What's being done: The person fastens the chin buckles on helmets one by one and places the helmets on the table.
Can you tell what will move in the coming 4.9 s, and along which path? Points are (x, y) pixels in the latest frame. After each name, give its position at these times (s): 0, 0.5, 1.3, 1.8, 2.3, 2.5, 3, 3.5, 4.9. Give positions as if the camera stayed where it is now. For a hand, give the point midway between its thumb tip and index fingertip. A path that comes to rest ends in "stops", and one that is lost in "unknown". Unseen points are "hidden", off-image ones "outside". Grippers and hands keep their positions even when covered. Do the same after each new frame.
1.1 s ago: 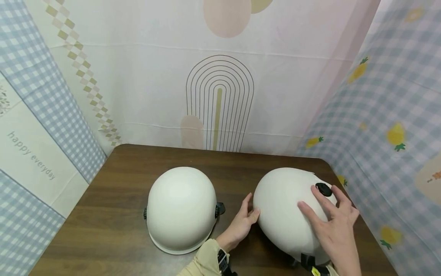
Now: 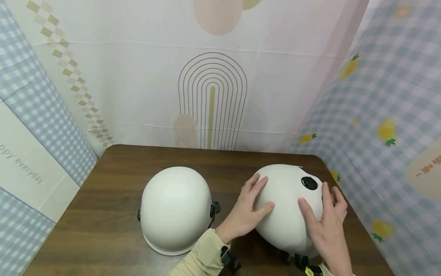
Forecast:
white helmet with round black side knob and red chin buckle: (289, 210) (281, 207) (278, 208) (276, 208) (273, 208) (271, 209) stops
left hand: (271, 189) (266, 189) (264, 189) (265, 188) (262, 189) (259, 188) (269, 187) (262, 187) (242, 193)
right hand: (314, 190) (299, 187) (301, 185) (299, 188) (295, 189) (291, 191) (282, 194) (295, 206) (295, 204)

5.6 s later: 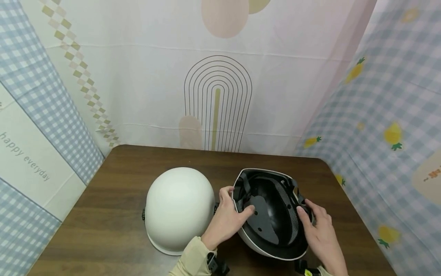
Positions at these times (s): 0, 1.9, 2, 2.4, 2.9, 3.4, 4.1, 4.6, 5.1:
white helmet with round black side knob and red chin buckle: (272, 214) (266, 217) stops
left hand: (244, 195) (251, 204) (251, 204) (249, 203) (251, 205) (252, 197) (253, 198) (256, 193) (257, 194)
right hand: (304, 203) (298, 212) (298, 213) (304, 213) unknown

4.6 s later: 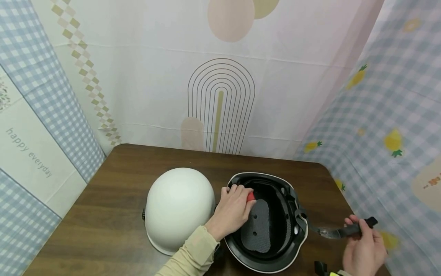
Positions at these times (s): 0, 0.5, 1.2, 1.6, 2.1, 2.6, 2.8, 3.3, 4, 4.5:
left hand: (256, 195) (257, 196) (266, 205) stops
right hand: (364, 216) (326, 198) (275, 208) (271, 205) (269, 205) (269, 205) (268, 205) (268, 204) (268, 206) (268, 210)

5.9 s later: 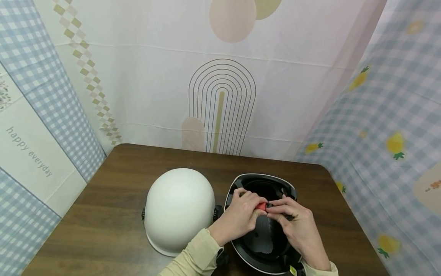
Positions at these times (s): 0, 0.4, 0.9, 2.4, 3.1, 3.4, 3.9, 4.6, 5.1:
left hand: (269, 207) (270, 207) (270, 207) (257, 201) (235, 187) stops
right hand: (269, 213) (270, 213) (272, 211) (269, 213) (230, 228) (232, 225) (236, 217) (241, 214) (250, 206)

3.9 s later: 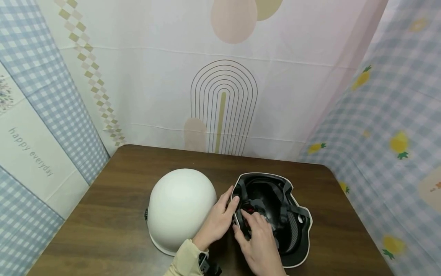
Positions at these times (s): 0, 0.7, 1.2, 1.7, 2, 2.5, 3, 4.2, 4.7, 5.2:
white helmet with round black side knob and red chin buckle: (270, 220) (270, 220) (269, 218) (267, 218) (266, 216) (264, 215) stops
right hand: (239, 217) (244, 213) (252, 206) (253, 207) (256, 205) (260, 204) (265, 203) (271, 203) (274, 202) (276, 201)

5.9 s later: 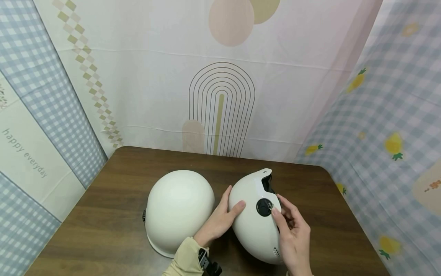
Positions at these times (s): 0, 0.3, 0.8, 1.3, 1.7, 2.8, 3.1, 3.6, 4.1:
white helmet with round black side knob and red chin buckle: (259, 217) (260, 217) (260, 217) (261, 216) (262, 216) (265, 216) (266, 216) (268, 216) (271, 217)
right hand: (277, 200) (279, 200) (276, 198) (269, 200) (273, 198) (279, 197) (282, 196) (285, 194) (291, 194)

